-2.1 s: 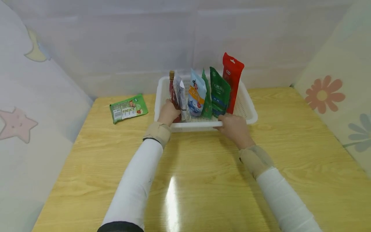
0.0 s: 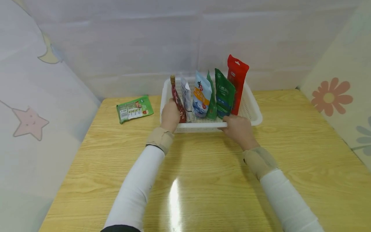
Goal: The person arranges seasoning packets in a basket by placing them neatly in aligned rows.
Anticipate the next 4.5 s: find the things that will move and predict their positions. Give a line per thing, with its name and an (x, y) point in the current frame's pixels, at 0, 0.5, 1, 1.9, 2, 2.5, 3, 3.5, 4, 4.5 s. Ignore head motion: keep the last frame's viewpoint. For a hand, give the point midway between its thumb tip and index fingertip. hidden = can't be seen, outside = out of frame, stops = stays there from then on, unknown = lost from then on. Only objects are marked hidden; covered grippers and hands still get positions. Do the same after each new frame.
left hand: (179, 105) (180, 107) (181, 108) (174, 103) (167, 101) (141, 112) (136, 116) (137, 118) (139, 124) (140, 124)

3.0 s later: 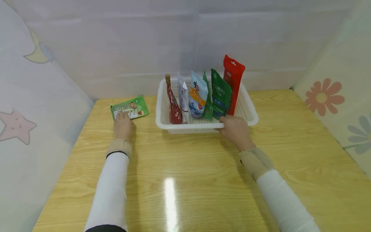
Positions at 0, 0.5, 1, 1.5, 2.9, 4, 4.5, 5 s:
green and orange soup seasoning packet: (130, 109) (130, 110) (132, 114) (131, 114) (130, 122) (148, 120) (184, 136) (192, 140)
left hand: (130, 117) (132, 119) (134, 125) (135, 125) (133, 133) (147, 125) (177, 141) (187, 145)

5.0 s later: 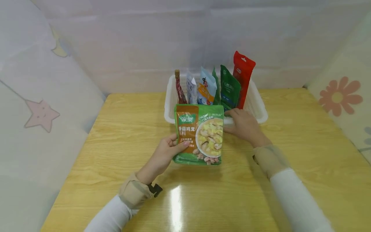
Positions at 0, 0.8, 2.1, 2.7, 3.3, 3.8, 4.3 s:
green and orange soup seasoning packet: (199, 135) (203, 139) (212, 135) (206, 141) (194, 137) (170, 115) (152, 92)
left hand: (194, 140) (191, 135) (204, 150) (190, 140) (180, 140) (169, 129) (160, 106)
right hand: (229, 122) (221, 132) (225, 131) (218, 133) (240, 117) (231, 123) (232, 125)

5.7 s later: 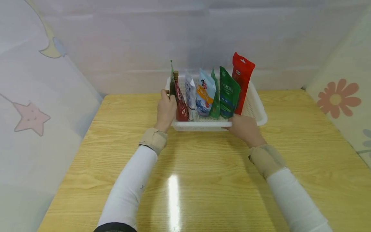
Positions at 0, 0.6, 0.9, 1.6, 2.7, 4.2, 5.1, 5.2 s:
green and orange soup seasoning packet: (172, 84) (175, 85) (178, 90) (178, 92) (179, 91) (178, 97) stops
left hand: (174, 92) (177, 95) (180, 98) (181, 101) (183, 102) (181, 101) stops

